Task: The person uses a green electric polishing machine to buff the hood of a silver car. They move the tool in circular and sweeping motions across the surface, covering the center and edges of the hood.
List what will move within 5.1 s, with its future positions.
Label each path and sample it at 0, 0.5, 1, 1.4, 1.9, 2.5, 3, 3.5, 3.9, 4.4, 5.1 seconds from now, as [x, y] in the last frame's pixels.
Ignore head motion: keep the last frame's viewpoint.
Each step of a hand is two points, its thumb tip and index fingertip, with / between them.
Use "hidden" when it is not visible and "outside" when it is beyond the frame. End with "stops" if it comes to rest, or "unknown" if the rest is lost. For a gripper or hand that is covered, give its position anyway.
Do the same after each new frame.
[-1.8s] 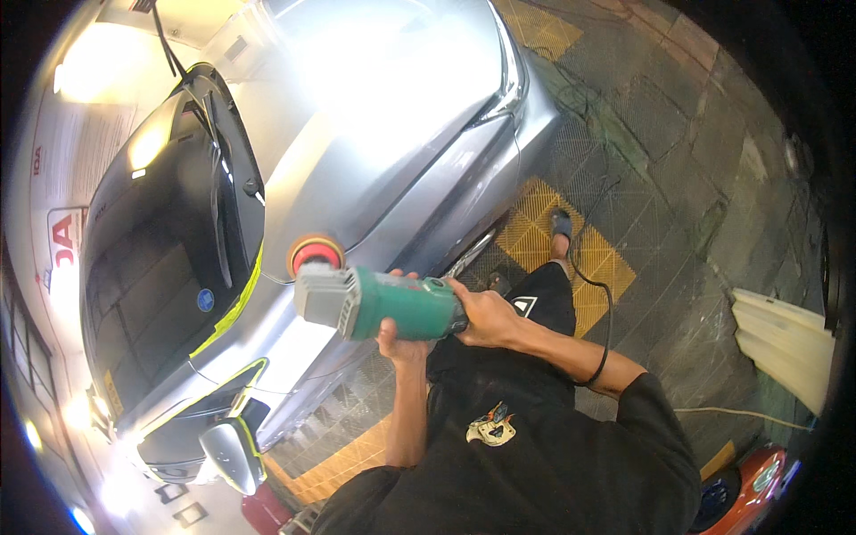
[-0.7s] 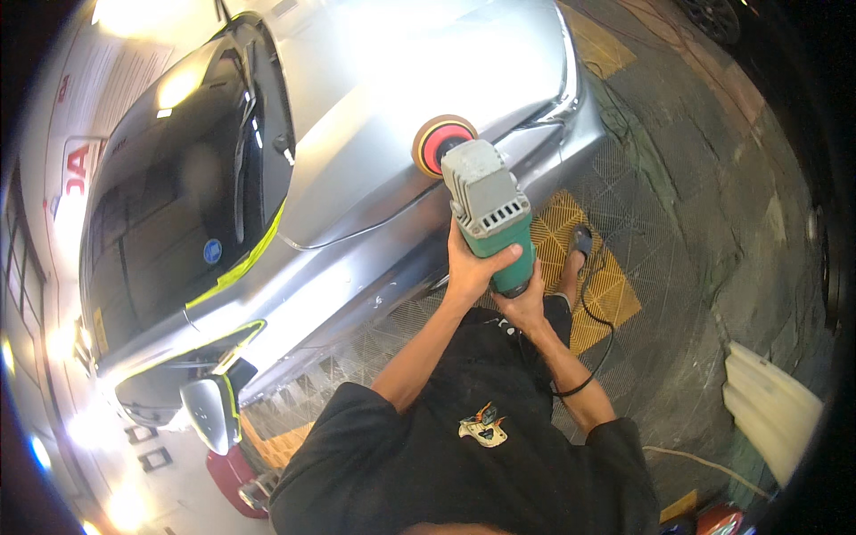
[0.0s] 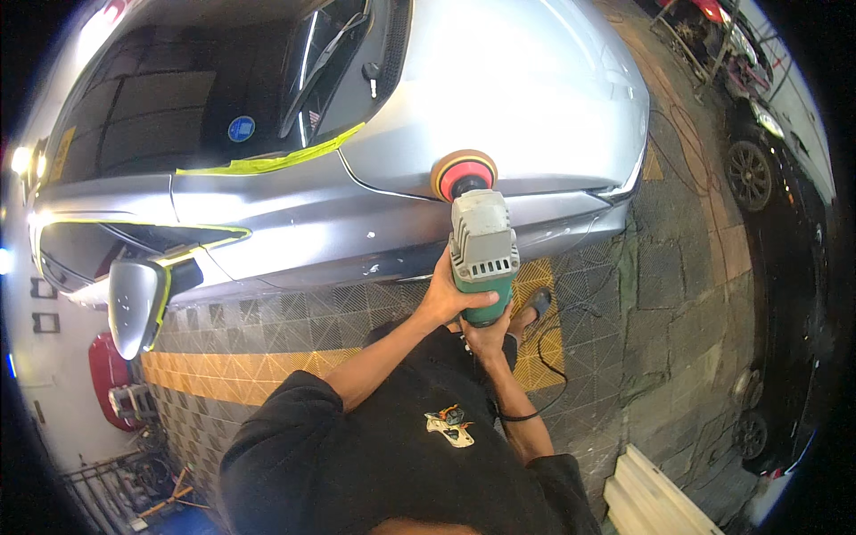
green electric polishing machine: [481, 243] [466, 241] [433, 237] [551, 237] [511, 236] [465, 258] [501, 248] [437, 248] [588, 235] [483, 250] [609, 219]
left hand: [494, 298]/[475, 239] [479, 296]/[461, 240] [460, 285]/[451, 242] [571, 279]/[548, 232] [537, 258]/[514, 227] [492, 305]/[476, 260] [520, 298]/[501, 244] [473, 296]/[460, 252] [612, 266]/[590, 228] [520, 289]/[505, 250] [632, 251]/[611, 217]
right hand: [457, 312]/[494, 287] [454, 313]/[491, 282] [458, 323]/[493, 280] [514, 321]/[549, 300] [501, 341]/[540, 298] [464, 335]/[502, 300] [458, 315]/[494, 290] [437, 317]/[475, 281] [534, 306]/[565, 285] [473, 322]/[507, 286] [585, 314]/[610, 285]

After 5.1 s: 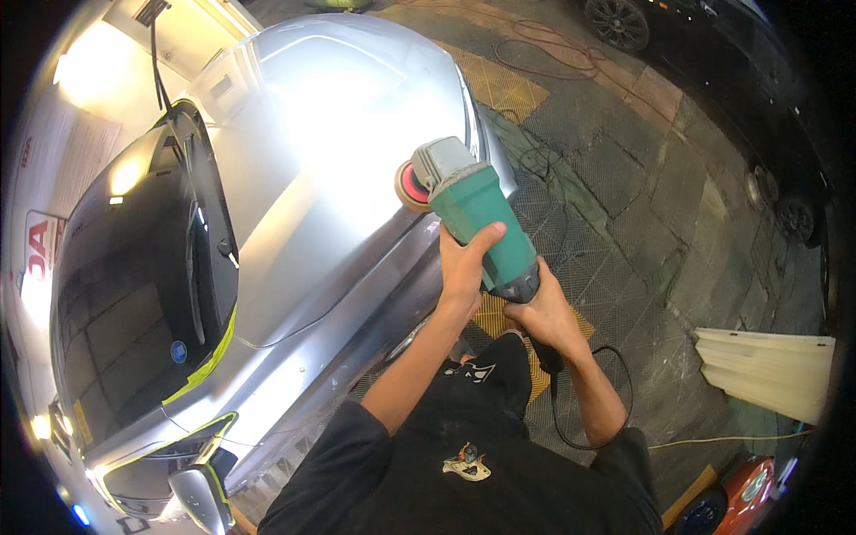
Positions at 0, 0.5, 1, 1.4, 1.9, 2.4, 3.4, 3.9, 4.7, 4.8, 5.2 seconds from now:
green electric polishing machine: [468, 214] [352, 309] [410, 233] [435, 187] [384, 262] [424, 185] [427, 188] [423, 232] [474, 198] [475, 188] [476, 167]
left hand: [500, 229]/[471, 208] [353, 320]/[363, 291] [430, 241]/[416, 226] [454, 187]/[434, 183] [389, 260]/[389, 236] [435, 181]/[429, 173] [459, 189]/[438, 188] [459, 238]/[431, 230] [516, 180]/[481, 176] [516, 169]/[481, 166] [513, 148]/[480, 146]
right hand: [509, 310]/[522, 261] [421, 386]/[434, 320] [492, 318]/[488, 331] [517, 259]/[512, 288] [494, 282]/[504, 283] [520, 222]/[527, 241] [523, 240]/[527, 272] [530, 258]/[528, 272] [567, 189]/[562, 188] [565, 182]/[561, 184] [560, 175]/[556, 184]

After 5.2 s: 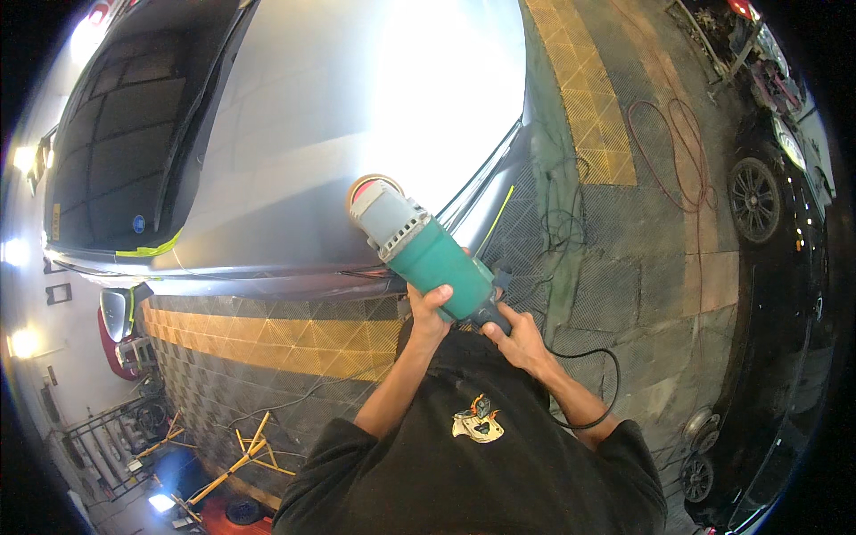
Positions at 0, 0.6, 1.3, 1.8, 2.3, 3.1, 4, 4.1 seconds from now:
green electric polishing machine: [423, 254] [446, 237] [531, 168] [495, 230] [421, 272] [474, 266] [529, 193] [533, 187]
left hand: [447, 288]/[443, 242] [468, 269]/[466, 233] [553, 201]/[533, 174] [507, 271]/[494, 234] [428, 324]/[424, 278] [480, 312]/[469, 268] [535, 243]/[528, 227] [537, 236]/[530, 223]
right hand: [482, 326]/[488, 315] [494, 312]/[498, 305] [553, 257]/[523, 276] [505, 321]/[479, 334] [436, 362]/[430, 364] [479, 352]/[462, 356] [540, 275]/[502, 298] [542, 271]/[504, 294]

